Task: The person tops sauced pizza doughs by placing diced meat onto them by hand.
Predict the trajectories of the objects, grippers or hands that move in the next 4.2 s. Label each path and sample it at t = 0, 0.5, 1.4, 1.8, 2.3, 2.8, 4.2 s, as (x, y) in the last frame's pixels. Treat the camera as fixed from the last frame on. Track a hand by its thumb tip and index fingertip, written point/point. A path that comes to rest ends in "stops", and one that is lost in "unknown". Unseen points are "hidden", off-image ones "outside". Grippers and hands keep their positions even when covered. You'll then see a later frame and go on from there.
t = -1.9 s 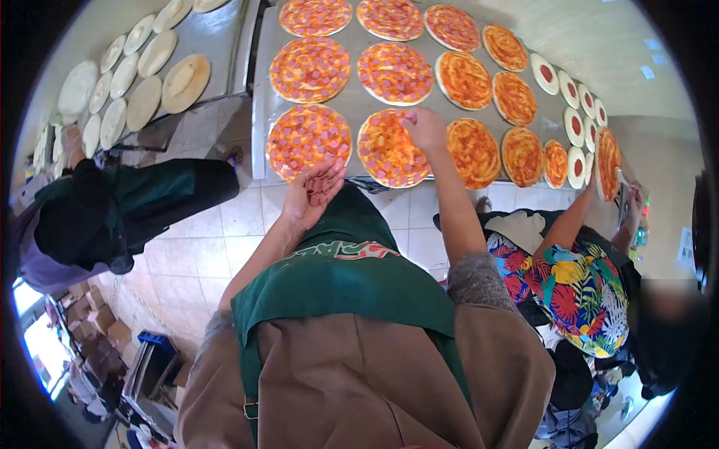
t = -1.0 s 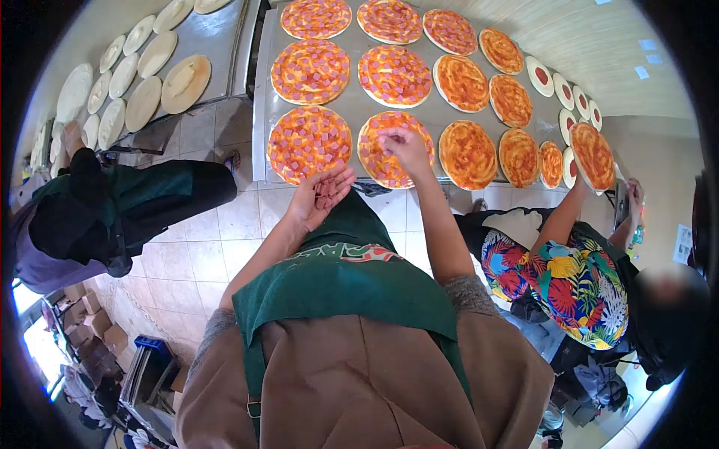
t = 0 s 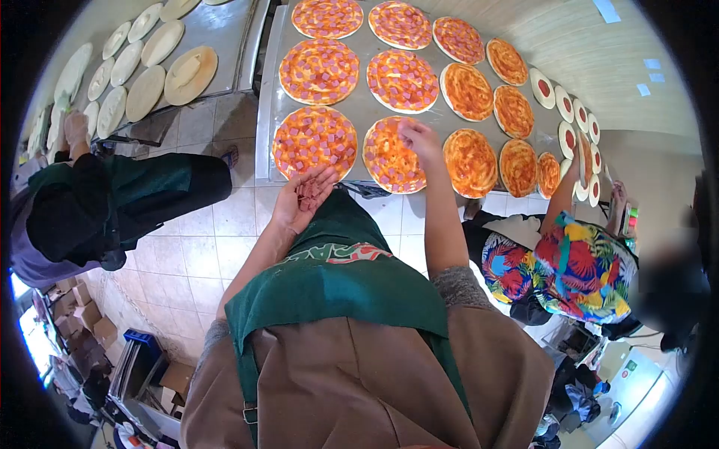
handful of diced meat: (309, 193) (323, 191) (337, 184) (329, 186) (315, 189) stops
left hand: (305, 172)/(324, 166) (320, 168)/(342, 165) (333, 163)/(350, 159) (327, 165)/(345, 160) (310, 169)/(328, 161) (312, 167)/(330, 161) (316, 167)/(334, 161)
right hand: (400, 126)/(399, 128) (383, 148)/(387, 146) (357, 172)/(353, 166) (400, 139)/(396, 135) (386, 138)/(386, 135) (402, 129)/(403, 125) (414, 128)/(411, 124)

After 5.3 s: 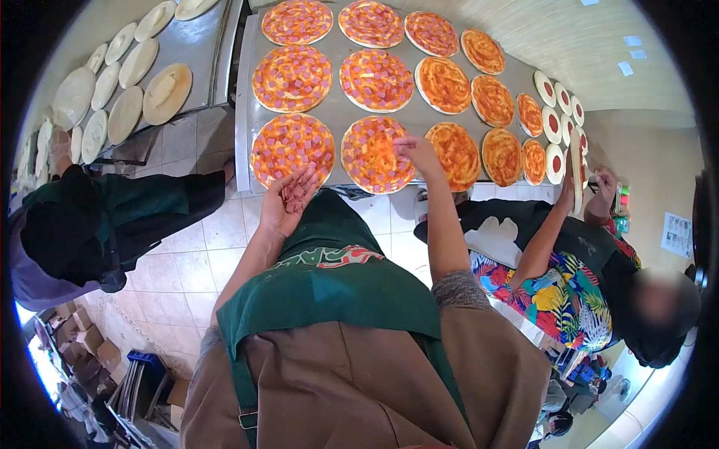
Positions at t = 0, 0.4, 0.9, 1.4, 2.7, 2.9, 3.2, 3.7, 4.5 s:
handful of diced meat: (295, 194) (305, 196) (314, 201) stops
left hand: (287, 175)/(305, 167) (300, 176)/(318, 168) (305, 178)/(324, 178) (306, 176)/(326, 172) (305, 181)/(321, 173) stops
right hand: (397, 145)/(397, 143) (380, 164)/(384, 160) (322, 190)/(320, 180) (366, 166)/(368, 161) (401, 152)/(402, 152) (404, 150)/(402, 150) (403, 154)/(403, 153) (399, 150)/(403, 149) (385, 140)/(388, 140)

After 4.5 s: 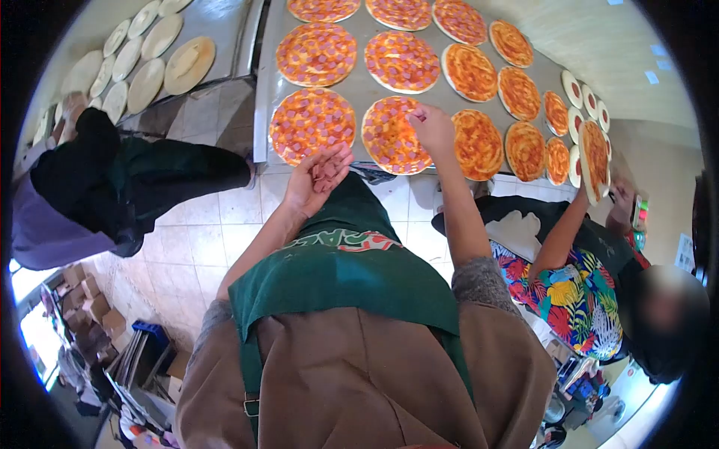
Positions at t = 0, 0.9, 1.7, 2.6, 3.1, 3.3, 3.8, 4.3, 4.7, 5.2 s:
right hand: (407, 118)/(410, 119) (346, 160)/(348, 156) (393, 133)/(396, 129) (398, 122)/(403, 121) (402, 124)/(405, 115) (397, 122)/(398, 115) (322, 171)/(323, 163) (341, 166)/(344, 160) (390, 128)/(387, 123) (410, 111)/(411, 107)

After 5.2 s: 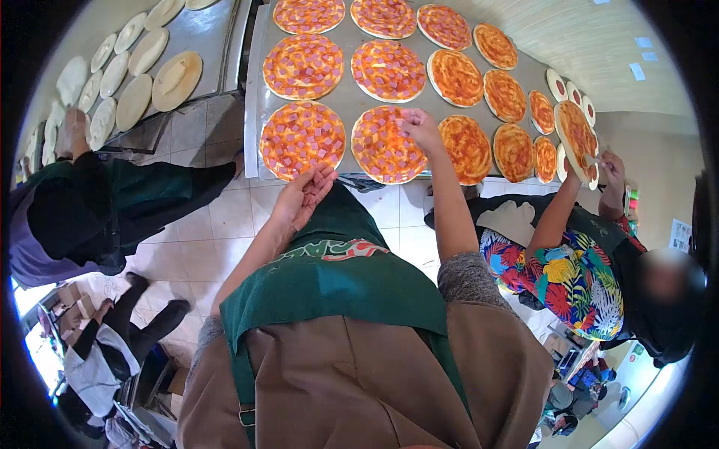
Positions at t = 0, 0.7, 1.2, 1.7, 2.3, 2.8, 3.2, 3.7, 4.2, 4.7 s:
left hand: (309, 167)/(324, 166) (307, 168)/(322, 165) (309, 168)/(324, 165) (314, 168)/(328, 165) (310, 168)/(325, 165) (307, 170)/(321, 167) (308, 172)/(322, 169) (305, 174)/(319, 169) (312, 170)/(331, 165) (324, 169)/(337, 166)
right hand: (399, 121)/(399, 117) (394, 124)/(396, 123) (403, 128)/(413, 125) (409, 129)/(415, 125) (422, 145)/(426, 143) (422, 144)/(425, 142) (415, 130)/(414, 128) (410, 136)/(410, 135) (395, 140)/(393, 138) (337, 174)/(338, 167)

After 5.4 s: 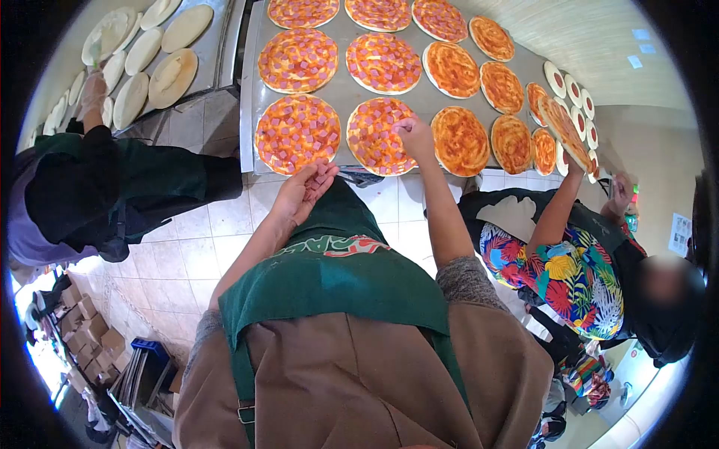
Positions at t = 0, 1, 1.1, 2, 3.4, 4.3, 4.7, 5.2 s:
pizza topped with diced meat: (383, 136) (383, 136) (383, 136) (383, 136) (384, 138) (395, 131) stops
handful of diced meat: (315, 185) (309, 182) (310, 179) (311, 171) (334, 169) (329, 191) hidden hidden
left hand: (313, 164)/(326, 162) (303, 164)/(319, 162) (304, 161)/(320, 157) (300, 146)/(316, 150) (328, 139)/(329, 149) (323, 162)/(325, 173) (375, 117)/(379, 126) (383, 91)/(389, 99)
right hand: (397, 128)/(398, 126) (409, 122)/(410, 122) (432, 121)/(433, 122) (458, 173)/(455, 178) (429, 159)/(411, 162) (436, 131)/(412, 118) (461, 117)/(434, 102) (451, 112)/(435, 117)

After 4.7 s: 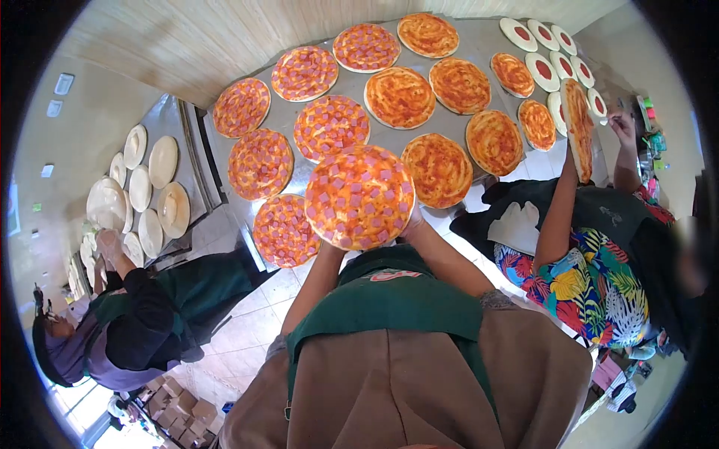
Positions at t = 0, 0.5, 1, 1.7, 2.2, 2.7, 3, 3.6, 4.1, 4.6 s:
pizza topped with diced meat: (359, 198) (358, 196) (339, 189) (316, 193) (314, 203) (280, 244) (276, 260) (316, 220) (333, 197) (395, 167)
sauced pizza dough: (428, 35) (428, 35) (428, 35) (425, 28) (441, 26) (383, 201) (364, 205) (373, 203) (379, 190) (379, 190)
left hand: (335, 199)/(340, 208) (328, 177)/(335, 184) (321, 171)/(329, 175) (316, 171)/(326, 172) (310, 184)/(320, 184) (262, 242)/(272, 239) (253, 264)/(263, 260) (286, 221)/(299, 217) (315, 190)/(329, 186) (350, 144)/(364, 139)
right hand: (404, 174)/(371, 173) (393, 172)/(383, 180) (452, 57)/(446, 64) (452, 26)/(445, 24) (469, 30)/(454, 18) (423, 195)/(400, 182) (399, 209)/(385, 200) (397, 211)/(401, 204) (385, 206)/(377, 200) (454, 153)/(419, 143)

